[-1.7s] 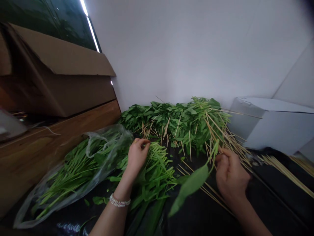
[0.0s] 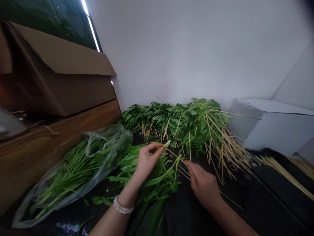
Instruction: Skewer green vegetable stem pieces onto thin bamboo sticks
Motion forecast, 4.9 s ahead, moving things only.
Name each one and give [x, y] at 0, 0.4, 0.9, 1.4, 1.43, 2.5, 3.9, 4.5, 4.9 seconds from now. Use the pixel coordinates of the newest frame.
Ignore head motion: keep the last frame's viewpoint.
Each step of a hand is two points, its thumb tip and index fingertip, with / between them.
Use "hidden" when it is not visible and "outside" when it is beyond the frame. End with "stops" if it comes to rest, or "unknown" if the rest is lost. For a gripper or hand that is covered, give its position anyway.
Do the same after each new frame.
thin bamboo skewer: [197, 172] [198, 173] [197, 173] [197, 175] [197, 175] [196, 176] [207, 161] [205, 163] [200, 166]
leafy green vegetable stem: [169, 170] [170, 170] [169, 170] [169, 171] [169, 171] [169, 171] [188, 167] [183, 167] [176, 171]
leafy green vegetable stem: [154, 153] [153, 152] [152, 152] [153, 155] [153, 155] [161, 163] [179, 161] [177, 163] [171, 167]
left hand: [164, 148]/[164, 147] [162, 147]/[162, 145] [162, 147]/[161, 146] [162, 148]/[163, 147] [162, 148]/[163, 147] [172, 156]/[172, 156] [149, 145]/[152, 144] [149, 142]/[151, 140] [154, 146]/[155, 145]
right hand: [191, 170]/[185, 162] [191, 169]/[185, 162] [191, 170]/[185, 162] [191, 171]/[184, 163] [191, 171]/[184, 163] [189, 171]/[182, 163] [205, 162]/[200, 157] [201, 163]/[197, 158] [197, 165]/[192, 161]

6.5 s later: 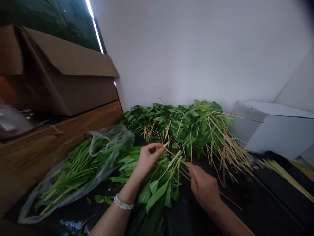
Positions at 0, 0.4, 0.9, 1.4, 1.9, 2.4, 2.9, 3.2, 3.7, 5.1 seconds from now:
thin bamboo skewer: [197, 173] [197, 173] [196, 175] [196, 175] [197, 174] [218, 158] [221, 159] [208, 165] [198, 172] [197, 176]
leafy green vegetable stem: [169, 179] [169, 179] [169, 179] [168, 179] [170, 177] [196, 168] [197, 167] [186, 171] [173, 174] [171, 176]
leafy green vegetable stem: [165, 172] [165, 172] [165, 172] [165, 172] [166, 171] [192, 163] [193, 163] [182, 166] [169, 171] [167, 173]
leafy green vegetable stem: [153, 154] [152, 154] [153, 155] [154, 157] [160, 161] [188, 149] [191, 150] [178, 154] [164, 161] [162, 166]
leafy green vegetable stem: hidden hidden hidden hidden hidden hidden [158, 159] [150, 151] [154, 154] [155, 158]
left hand: [165, 149]/[164, 147] [164, 148]/[162, 147] [164, 150]/[164, 148] [166, 152]/[165, 150] [170, 155]/[170, 153] [155, 147]/[161, 147] [165, 164]/[163, 163] [161, 147]/[161, 147] [162, 147]/[163, 145] [165, 151]/[165, 150]
right hand: [193, 171]/[186, 163] [193, 171]/[186, 163] [192, 172]/[185, 164] [192, 173]/[185, 164] [193, 170]/[186, 162] [219, 161]/[214, 158] [222, 162]/[216, 158] [207, 167]/[202, 162] [195, 171]/[188, 163] [194, 174]/[185, 166]

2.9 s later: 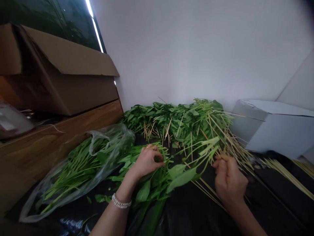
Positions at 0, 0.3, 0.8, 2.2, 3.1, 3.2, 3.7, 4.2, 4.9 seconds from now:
thin bamboo skewer: [222, 159] [208, 164] [199, 171] [198, 176] [213, 165] [212, 165] [209, 166] [205, 168] [198, 174]
leafy green vegetable stem: [197, 167] [186, 171] [173, 174] [171, 176] [191, 178] [188, 176] [186, 176] [182, 179] [172, 179]
leafy green vegetable stem: [193, 163] [182, 166] [169, 171] [167, 173] [187, 172] [186, 170] [183, 170] [179, 173] [169, 174]
leafy green vegetable stem: [191, 149] [178, 154] [164, 161] [162, 165] [181, 160] [181, 160] [177, 161] [175, 162] [163, 168]
leafy green vegetable stem: [158, 159] [149, 151] [153, 154] [155, 158] [179, 158] [178, 158] [174, 158] [170, 160] [160, 164]
leafy green vegetable stem: hidden hidden hidden hidden hidden hidden [153, 154] [144, 146] [150, 151]
left hand: [165, 164]/[163, 163] [161, 146]/[161, 147] [162, 146]/[163, 144] [165, 151]/[165, 150] [158, 147]/[158, 150] [159, 152]/[158, 152] [156, 154]/[157, 153] [151, 140]/[152, 137] [161, 146]/[162, 141]
right hand: [222, 162]/[216, 158] [207, 167]/[202, 161] [195, 171]/[188, 163] [194, 174]/[186, 165] [213, 166]/[207, 166] [212, 166]/[206, 165] [208, 167]/[203, 167] [202, 168]/[199, 168] [192, 172]/[187, 168]

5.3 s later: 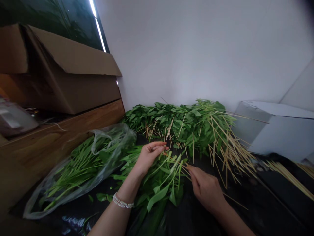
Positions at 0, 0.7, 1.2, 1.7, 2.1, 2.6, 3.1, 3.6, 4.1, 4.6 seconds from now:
thin bamboo skewer: [199, 175] [200, 176] [199, 176] [199, 176] [199, 177] [200, 177] [199, 177] [198, 177] [192, 166] [210, 150]
leafy green vegetable stem: [171, 182] [172, 180] [172, 180] [172, 180] [171, 180] [172, 180] [171, 180] [171, 180] [162, 170] [180, 134]
leafy green vegetable stem: [168, 176] [170, 174] [169, 174] [169, 174] [169, 174] [169, 174] [168, 174] [168, 174] [159, 165] [178, 130]
leafy green vegetable stem: [163, 169] [164, 168] [164, 169] [163, 169] [163, 169] [164, 168] [163, 168] [163, 168] [155, 160] [175, 126]
leafy green vegetable stem: [159, 166] [160, 165] [160, 165] [160, 165] [160, 165] [161, 164] [160, 165] [160, 165] [152, 157] [173, 122]
leafy green vegetable stem: [154, 153] [155, 155] [154, 153] [155, 153] [156, 154] [156, 155] [156, 156] [157, 158] [150, 152] [171, 120]
left hand: [166, 147]/[166, 144] [169, 154]/[170, 145] [166, 149]/[168, 143] [167, 150]/[168, 143] [169, 151]/[169, 144] [167, 148]/[168, 148] [168, 152]/[167, 152] [170, 152]/[169, 152] [167, 150]/[166, 146] unknown
right hand: [192, 174]/[186, 169] [193, 173]/[187, 167] [194, 173]/[188, 167] [193, 173]/[187, 167] [194, 174]/[186, 167] [194, 173]/[188, 166] [194, 175]/[187, 167] [194, 174]/[187, 167] [193, 170]/[190, 162] [213, 159]/[209, 157]

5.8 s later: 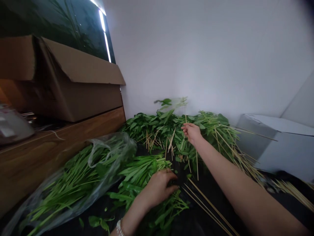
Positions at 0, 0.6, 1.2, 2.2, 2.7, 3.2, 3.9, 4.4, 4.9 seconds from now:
thin bamboo skewer: [186, 125] [187, 136] hidden hidden hidden hidden hidden hidden hidden
thin bamboo skewer: [213, 206] [213, 206] [229, 219] [229, 213] [229, 211] [228, 210] [225, 214] [227, 213] [228, 215]
leafy green vegetable stem: hidden hidden hidden [148, 166] [140, 159] [157, 169] stops
left hand: [178, 189]/[180, 181] [179, 185]/[181, 180] [160, 156]/[162, 153] [159, 164]/[160, 162] [151, 153]/[152, 148] [170, 163]/[173, 162] [172, 166]/[173, 164] [169, 160]/[170, 159] [171, 163]/[173, 163]
right hand: [183, 122]/[183, 123] [196, 156]/[192, 153] [211, 197]/[211, 200] [193, 185]/[189, 181] [196, 186]/[190, 178] [197, 187]/[191, 178] stops

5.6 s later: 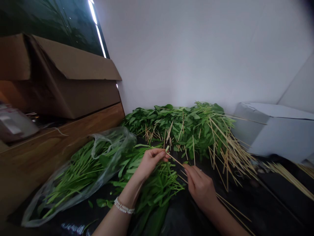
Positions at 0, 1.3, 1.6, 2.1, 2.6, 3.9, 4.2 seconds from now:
thin bamboo skewer: [207, 186] [203, 183] [206, 172] [204, 174] [204, 177] [206, 180] [206, 181]
leafy green vegetable stem: [155, 160] [161, 169] [194, 192] [181, 192] [171, 187] stops
leafy green vegetable stem: hidden hidden hidden [159, 158] [151, 155] [155, 158] [155, 158]
left hand: [167, 152]/[168, 154] [172, 158]/[174, 161] [167, 158]/[166, 159] [167, 161]/[167, 159] [164, 148]/[163, 145] [168, 153]/[168, 149] [167, 152]/[169, 149]
right hand: [188, 172]/[182, 165] [186, 171]/[180, 165] [196, 168]/[192, 166] [194, 170]/[189, 168] [191, 171]/[186, 166] [190, 171]/[184, 164] [190, 171]/[184, 164]

